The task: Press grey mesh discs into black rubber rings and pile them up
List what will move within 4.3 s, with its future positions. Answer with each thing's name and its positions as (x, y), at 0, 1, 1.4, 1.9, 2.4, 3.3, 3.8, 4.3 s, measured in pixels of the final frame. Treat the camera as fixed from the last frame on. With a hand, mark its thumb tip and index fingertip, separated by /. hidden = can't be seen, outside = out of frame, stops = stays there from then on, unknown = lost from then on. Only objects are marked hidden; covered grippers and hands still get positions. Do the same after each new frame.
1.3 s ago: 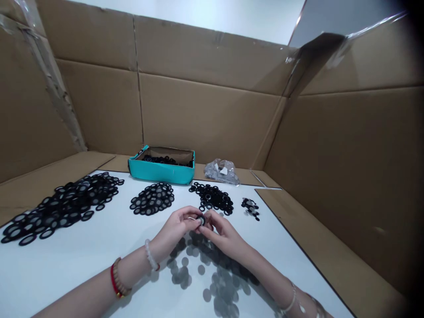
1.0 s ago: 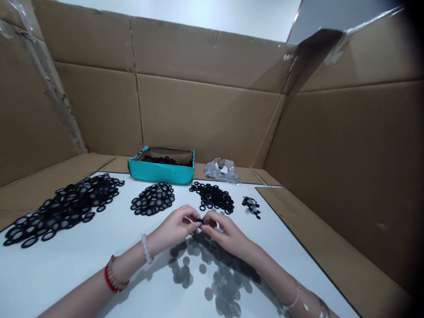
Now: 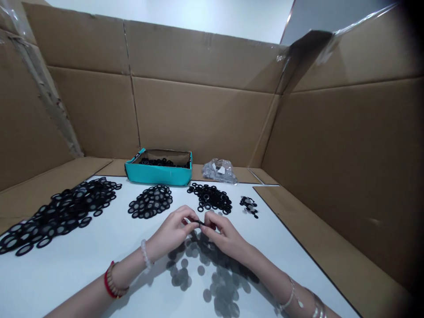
right hand: (202, 225)/(213, 233) (203, 221)/(212, 231) (204, 220)/(208, 227) (202, 228)/(212, 237) (204, 225)/(212, 236) (203, 224)/(212, 234) (206, 216)/(206, 228) (202, 221)/(212, 231)

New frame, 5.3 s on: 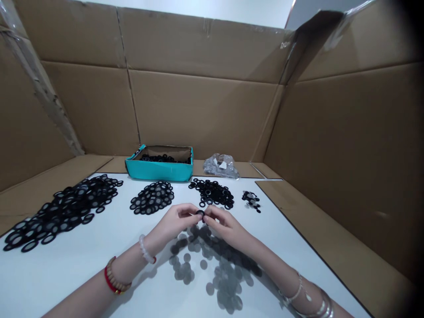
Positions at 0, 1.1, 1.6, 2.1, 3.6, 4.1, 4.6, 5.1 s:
black rubber ring with grey mesh: (201, 214) (203, 211) (204, 211) (199, 215) (202, 215) (199, 216) (201, 215) (159, 189)
left hand: (204, 217)/(204, 221) (202, 211)/(208, 213) (199, 209)/(203, 200) (197, 216)/(206, 209) (202, 213)/(202, 207) (204, 217)/(201, 210) (204, 217)/(201, 210) (163, 189)/(164, 189)
right hand: (204, 216)/(209, 226) (209, 209)/(207, 224) (206, 211)/(211, 219) (203, 217)/(209, 226) (206, 216)/(206, 222) (204, 218)/(209, 226) (204, 217)/(210, 224) (201, 256)/(195, 238)

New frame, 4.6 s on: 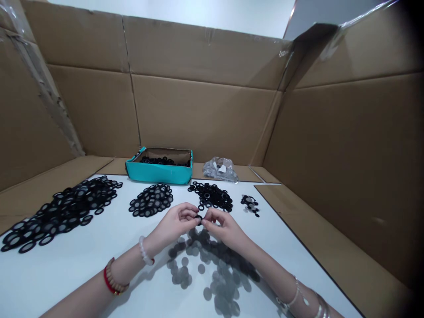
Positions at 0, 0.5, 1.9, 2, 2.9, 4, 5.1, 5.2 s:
black rubber ring with grey mesh: (199, 218) (158, 192) hidden hidden hidden hidden hidden hidden
left hand: (203, 220)/(200, 213) (162, 192)/(163, 191) (208, 216)/(209, 216) (209, 219)/(210, 217) (206, 214)/(204, 214) (203, 215)/(203, 216) (201, 217)/(205, 217) (200, 218)/(204, 220)
right hand: (203, 220)/(209, 227) (199, 259)/(193, 241) (206, 214)/(206, 212) (205, 213)/(207, 217) (202, 217)/(207, 218) (206, 218)/(206, 222) (205, 221)/(210, 226) (205, 221)/(211, 227)

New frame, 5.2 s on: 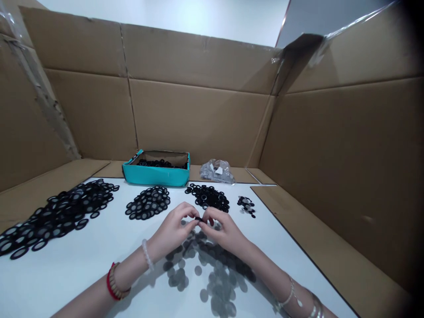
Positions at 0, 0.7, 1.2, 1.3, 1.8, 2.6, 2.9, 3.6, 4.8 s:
left hand: (197, 219)/(200, 221) (201, 217)/(201, 220) (197, 218)/(200, 220) (197, 217)/(199, 221) (202, 218)/(200, 222) (202, 214)/(200, 212) stops

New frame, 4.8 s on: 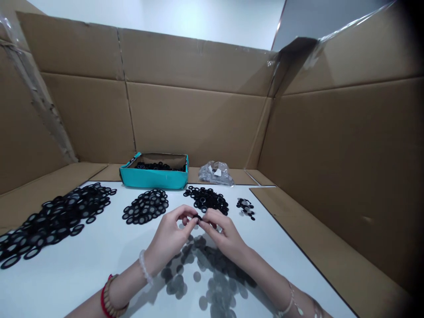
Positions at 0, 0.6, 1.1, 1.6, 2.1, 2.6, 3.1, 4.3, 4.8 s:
black rubber ring with grey mesh: (198, 218) (199, 215) (199, 214) (198, 220) (196, 244) (196, 239) (197, 249) hidden hidden
left hand: (197, 217)/(198, 217) (199, 212)/(201, 212) (198, 210)/(203, 209) (192, 208)/(199, 219) (195, 227)/(199, 241) (197, 232)/(200, 238) (196, 243)/(183, 262) (142, 197)/(151, 177) unknown
right hand: (200, 221)/(206, 233) (205, 213)/(204, 228) (204, 211)/(207, 227) (204, 219)/(208, 235) (212, 240)/(199, 234) (202, 233)/(205, 248) (197, 250)/(214, 264) (212, 224)/(209, 213) unknown

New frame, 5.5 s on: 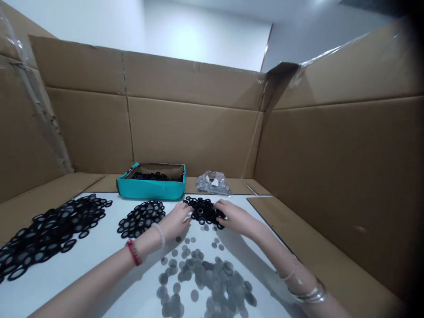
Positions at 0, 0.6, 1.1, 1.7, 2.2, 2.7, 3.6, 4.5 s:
black rubber ring: hidden (188, 215) (184, 237) (186, 239) (180, 235) (188, 237) stops
grey mesh disc: hidden hidden (196, 254) (190, 241) (189, 243) stops
left hand: (191, 218)/(196, 214) (189, 216)/(188, 213) (188, 239)/(185, 236) (190, 243)/(187, 239) (186, 234)/(184, 231) (189, 240)/(189, 232) (189, 239)/(185, 235) (187, 242)/(185, 248)
right hand: (219, 217)/(213, 212) (211, 234)/(205, 218) (198, 258)/(195, 255) (192, 245)/(194, 249) (191, 261)/(187, 249) (189, 237)/(191, 242) (185, 242)/(192, 247) (187, 239)/(192, 244)

